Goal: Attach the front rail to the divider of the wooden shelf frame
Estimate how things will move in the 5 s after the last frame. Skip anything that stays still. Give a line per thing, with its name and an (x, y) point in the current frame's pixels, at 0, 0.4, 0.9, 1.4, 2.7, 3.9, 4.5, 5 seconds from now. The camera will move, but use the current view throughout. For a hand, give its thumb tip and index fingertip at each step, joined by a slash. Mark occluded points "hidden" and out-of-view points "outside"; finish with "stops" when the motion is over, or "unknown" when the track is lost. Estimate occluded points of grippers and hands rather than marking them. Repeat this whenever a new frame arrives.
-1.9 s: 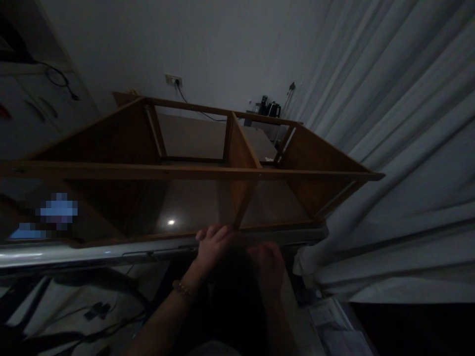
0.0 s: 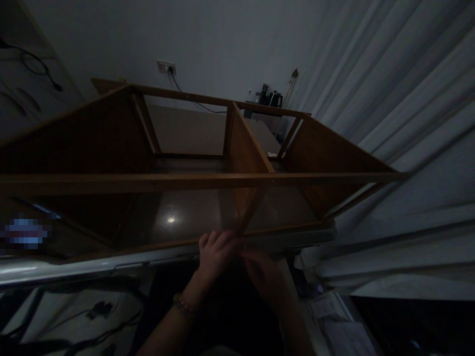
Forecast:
right hand: (249, 264)/(240, 256) (253, 267)/(244, 259) (248, 262)/(248, 268) (248, 264)/(240, 263) (245, 261)/(249, 252) (241, 264)/(236, 259) (256, 267)/(252, 268) (255, 260)/(248, 261)

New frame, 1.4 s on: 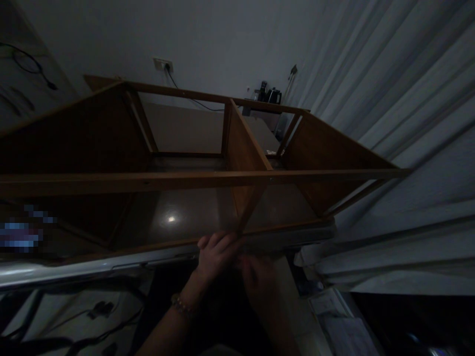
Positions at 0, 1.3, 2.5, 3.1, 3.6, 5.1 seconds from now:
left hand: (237, 248)/(244, 238) (239, 248)/(245, 238) (237, 248)/(245, 236) (238, 247)/(245, 237) (237, 246)/(245, 237) (238, 238)/(233, 227)
right hand: (248, 263)/(239, 262) (244, 260)/(248, 251) (240, 263)/(235, 258) (255, 266)/(251, 268) (254, 259)/(247, 260) (290, 238)/(282, 240)

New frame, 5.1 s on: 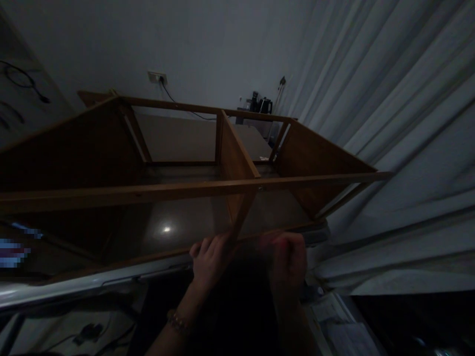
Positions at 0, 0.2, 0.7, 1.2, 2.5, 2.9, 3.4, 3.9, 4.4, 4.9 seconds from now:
small metal hex key: hidden hidden hidden (300, 174) (336, 189) (304, 181) (300, 186) (316, 210) hidden hidden
left hand: (233, 245)/(228, 234) (233, 244)/(227, 236) (232, 245)/(228, 235) (232, 245)/(228, 236) (232, 244)/(228, 236) (232, 244)/(229, 236) (232, 245)/(229, 236) (232, 244)/(229, 236) (233, 247)/(227, 242) (226, 250)/(225, 246)
right hand: (281, 243)/(273, 245) (303, 237)/(293, 237) (282, 213)/(293, 187) (259, 184)/(276, 182) (267, 180)/(286, 168) (260, 181)/(274, 178) (258, 186)/(273, 175) (275, 211)/(284, 198) (253, 234)/(251, 236) (241, 232)/(238, 233)

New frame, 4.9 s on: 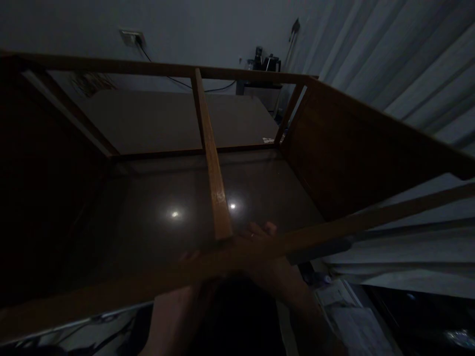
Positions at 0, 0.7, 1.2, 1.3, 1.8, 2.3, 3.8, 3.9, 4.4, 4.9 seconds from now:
right hand: (233, 251)/(231, 249) (222, 254)/(225, 249) (223, 255)/(225, 247) (223, 255)/(226, 248) (224, 250)/(228, 244) (267, 259)/(253, 240) (241, 303)/(233, 301) (241, 303)/(232, 303) (241, 299)/(234, 300) (241, 297)/(237, 299)

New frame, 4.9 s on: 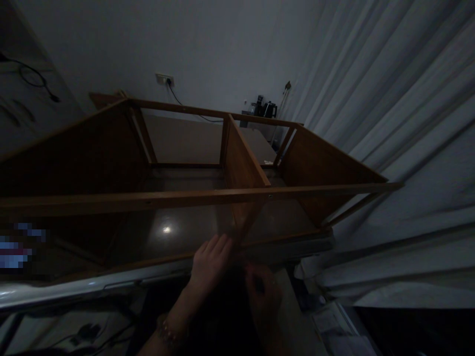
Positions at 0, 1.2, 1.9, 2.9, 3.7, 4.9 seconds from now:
right hand: (251, 271)/(249, 272) (243, 276)/(237, 263) (238, 277)/(236, 270) (247, 268)/(245, 283) (245, 269)/(245, 262) (240, 272)/(235, 267)

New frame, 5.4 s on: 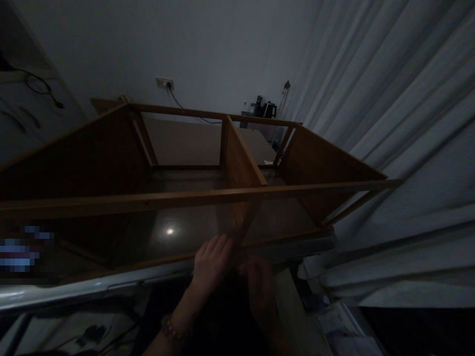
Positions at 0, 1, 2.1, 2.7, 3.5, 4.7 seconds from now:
right hand: (253, 268)/(248, 260) (248, 273)/(244, 276) (242, 279)/(236, 273) (251, 271)/(251, 256) (245, 272)/(244, 275) (246, 273)/(241, 287)

